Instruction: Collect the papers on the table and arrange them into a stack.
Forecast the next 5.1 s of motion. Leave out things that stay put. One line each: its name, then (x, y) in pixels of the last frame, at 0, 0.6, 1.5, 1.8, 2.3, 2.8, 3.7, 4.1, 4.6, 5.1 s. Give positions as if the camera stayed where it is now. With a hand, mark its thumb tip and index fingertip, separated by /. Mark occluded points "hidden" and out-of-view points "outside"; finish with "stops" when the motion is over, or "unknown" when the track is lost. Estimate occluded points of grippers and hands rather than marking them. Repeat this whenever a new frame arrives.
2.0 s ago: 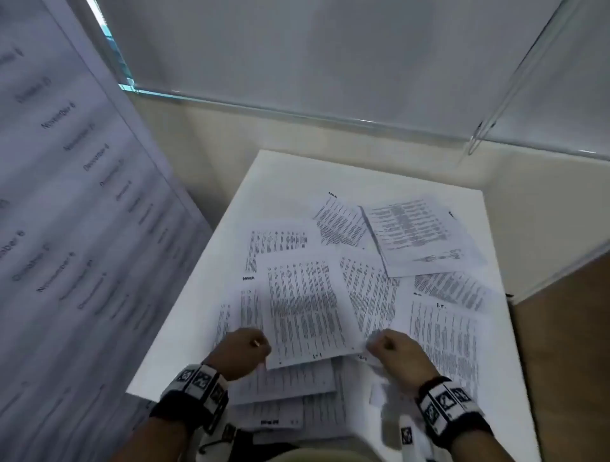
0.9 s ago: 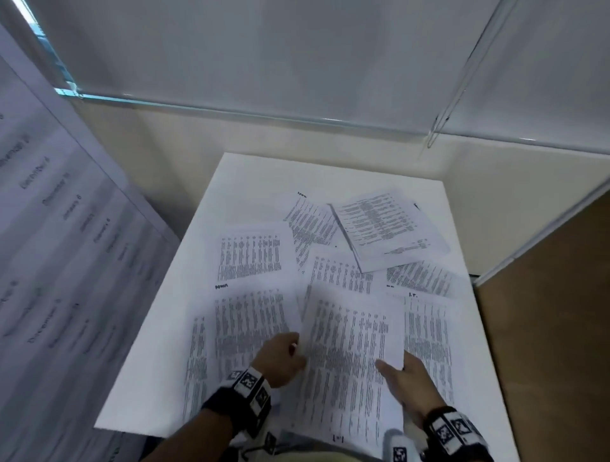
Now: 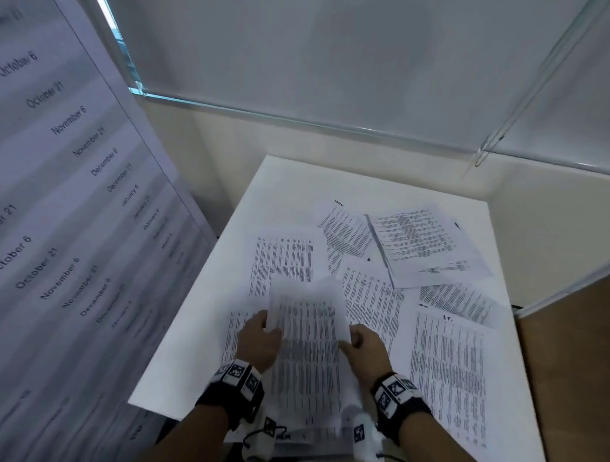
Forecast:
printed sheet marked I.T.: (307, 352) (445, 397) (466, 398) (466, 398) (466, 398) (466, 398) hidden hidden hidden hidden
printed sheet with bottom label: (234, 338) (271, 371) (268, 358) (309, 360) (386, 354) (375, 353) (442, 378) (442, 378) (442, 378) hidden
printed table sheet: (372, 303) (372, 303) (372, 303) (372, 303) (350, 303) (340, 300) (396, 341) hidden hidden hidden
printed sheet marked I.T.: (345, 415) (345, 415) (345, 415) (345, 415) (345, 415) (345, 415) (345, 415) (325, 398) (316, 391) (417, 394)
left hand: (279, 327)/(280, 320) (255, 356)/(231, 328) (236, 336)/(238, 337) (273, 347)/(280, 342) (324, 336)/(318, 346) (312, 347)/(316, 348) (287, 371)/(266, 350) (293, 370)/(273, 345) (297, 370)/(295, 342) (295, 335)/(291, 331)
right hand: (341, 343)/(355, 348) (489, 420)/(507, 433) (351, 362)/(355, 356) (335, 344)/(330, 341) (418, 360)/(441, 364) (401, 361)/(403, 361) (473, 399)/(514, 397) (335, 370)/(352, 351) (325, 362)/(352, 353) (447, 383)/(452, 389)

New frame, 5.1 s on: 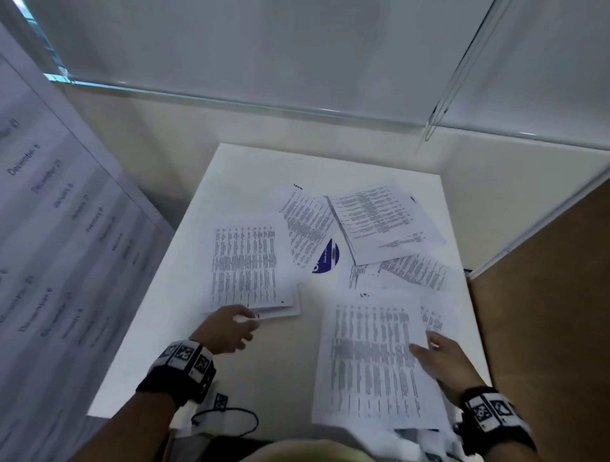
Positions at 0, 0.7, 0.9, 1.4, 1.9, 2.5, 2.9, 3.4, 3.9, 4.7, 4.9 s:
stack of printed papers: (248, 265) (245, 259) (251, 259) (251, 306) (276, 317) (403, 356) (343, 347) (321, 357) stops
printed sheet marked I.T.: (376, 360) (401, 343) (401, 343) (401, 343) (401, 343) hidden hidden hidden hidden hidden hidden
printed sheet with top label: (305, 225) (305, 225) (305, 225) (305, 225) (305, 225) (305, 225) (305, 225) (305, 225) (290, 223) (250, 224) (281, 247)
printed sheet with top label: (415, 271) (415, 271) (415, 271) (415, 271) (415, 271) (415, 271) (415, 271) (415, 271) (396, 266) (427, 269) (445, 269)
printed sheets marked I.T.: hidden hidden hidden hidden hidden (364, 353) (352, 288) hidden hidden hidden hidden
left hand: (259, 322)/(256, 318) (228, 307)/(204, 288) (230, 309)/(201, 295) (216, 362)/(224, 356) (241, 327)/(246, 315) (330, 342)/(328, 331) (314, 343)/(294, 324) (282, 292)/(274, 288) (260, 261)/(234, 238) (221, 264)/(220, 250) (244, 295)/(244, 279)
right hand: (407, 347)/(412, 352) (331, 313)/(334, 312) (301, 317)/(307, 316) (296, 333)/(308, 330) (316, 340)/(322, 334) (425, 356)/(454, 373) (361, 355)/(385, 348) (393, 310)/(422, 317) (389, 301)/(405, 314) (428, 292)/(444, 298) (447, 292)/(457, 301)

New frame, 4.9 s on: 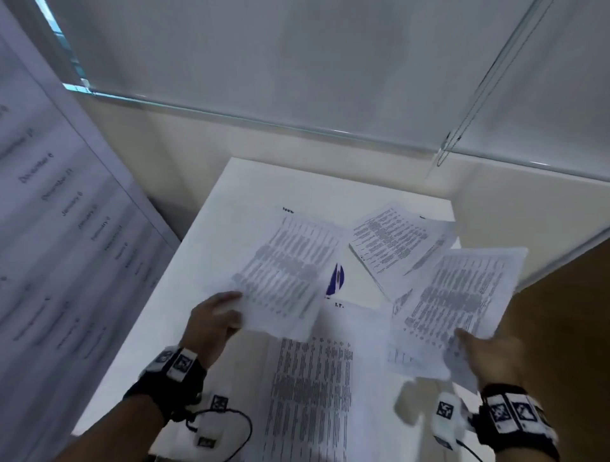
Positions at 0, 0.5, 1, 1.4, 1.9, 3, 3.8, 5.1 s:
stack of printed papers: (313, 391) (313, 391) (313, 391) (313, 391) (313, 391) (327, 380) (315, 387) (315, 386)
printed sheet with top label: (284, 271) (330, 384) (305, 338) (305, 338) (305, 338) hidden hidden hidden
printed sheet with top label: (456, 305) (524, 287) (350, 367) (345, 371) (345, 371) (345, 371) hidden hidden
bundle of printed sheets: (400, 246) (400, 246) (400, 246) (400, 246) (400, 243) (310, 384) (309, 392) hidden
left hand: (242, 318)/(244, 300) (270, 432)/(277, 438) (265, 372)/(265, 370) (276, 353)/(271, 335) (246, 329)/(255, 306) (296, 367)/(285, 365) (285, 354)/(259, 345) (288, 339)/(265, 334)
right hand: (457, 328)/(467, 339) (500, 326)/(506, 326) (372, 397)/(391, 400) (392, 360)/(407, 367) (376, 292)/(399, 277) (337, 458)/(330, 449) (352, 372)/(375, 380) (385, 349)/(385, 354)

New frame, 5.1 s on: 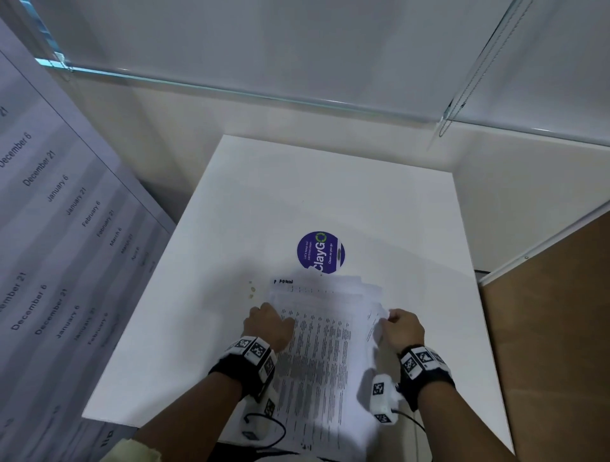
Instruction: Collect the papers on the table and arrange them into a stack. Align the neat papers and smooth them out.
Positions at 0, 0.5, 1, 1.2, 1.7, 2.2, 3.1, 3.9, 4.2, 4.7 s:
stack of printed papers: (319, 362) (328, 361) (320, 364) (327, 359) (349, 278) (349, 290) (345, 309) (345, 296) (346, 294) (347, 301)
left hand: (291, 317)/(268, 313) (290, 319)/(271, 294) (309, 332)/(276, 328) (296, 332)/(295, 323) (296, 269)/(280, 253) (310, 262)/(305, 256) (285, 300)/(283, 295) (281, 295)/(287, 286) (290, 296)/(288, 280) (277, 264)/(280, 257)
right hand: (387, 323)/(388, 329) (382, 309)/(383, 322) (341, 339)/(363, 343) (343, 340)/(368, 341) (382, 292)/(384, 294) (388, 293)/(391, 287) (393, 328)/(401, 308) (406, 314)/(407, 308) (402, 318)/(407, 305) (420, 291)/(415, 286)

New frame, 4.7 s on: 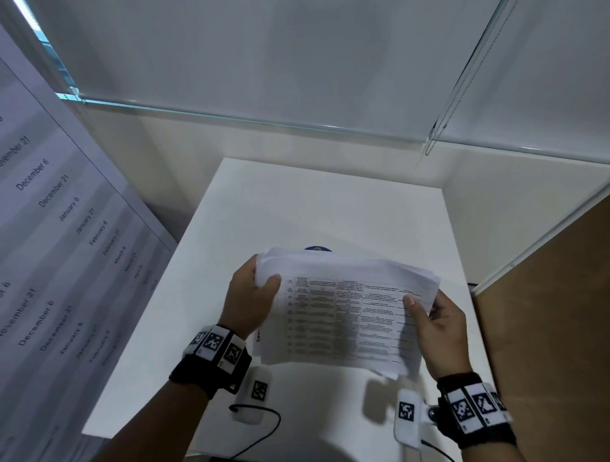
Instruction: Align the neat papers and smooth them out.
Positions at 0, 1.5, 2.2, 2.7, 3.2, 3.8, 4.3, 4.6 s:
stack of printed papers: (343, 312) (318, 287) (334, 276) (330, 282) (326, 286) (330, 274) (329, 280) (326, 287)
left hand: (274, 275)/(277, 268) (283, 297)/(291, 284) (295, 272)/(294, 268) (295, 271)/(276, 253) (285, 254)/(286, 254) (288, 250)/(277, 224) (289, 264)/(287, 232) (283, 242)/(288, 255)
right hand: (410, 298)/(405, 293) (362, 323)/(405, 291) (366, 292)/(362, 296) (366, 288)/(385, 275) (391, 268)/(384, 271) (374, 260)/(394, 241) (371, 275)/(376, 267) (379, 257)/(373, 271)

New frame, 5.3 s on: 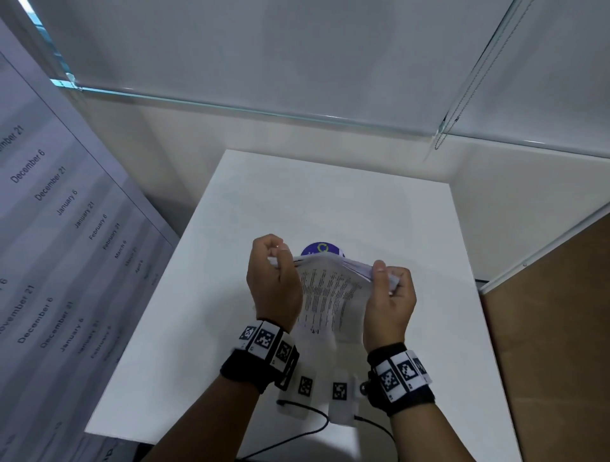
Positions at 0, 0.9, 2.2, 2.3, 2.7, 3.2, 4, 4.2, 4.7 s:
stack of printed papers: (332, 289) (357, 314) (339, 307) (349, 305) (349, 302) (349, 298) (337, 318) (335, 338) (330, 323)
left hand: (278, 246)/(284, 245) (330, 295)/(324, 291) (279, 287)/(283, 291) (279, 287)/(282, 292) (283, 285)/(287, 301) (286, 279)/(282, 305) (280, 269)/(270, 302) (297, 281)/(293, 288) (318, 356)/(300, 334)
right hand: (382, 262)/(381, 282) (392, 257)/(397, 246) (427, 306)/(409, 307) (431, 303)/(416, 311) (415, 300)/(408, 295) (419, 285)/(418, 312) (378, 315)/(388, 315) (391, 321)/(392, 323) (370, 357)/(366, 367)

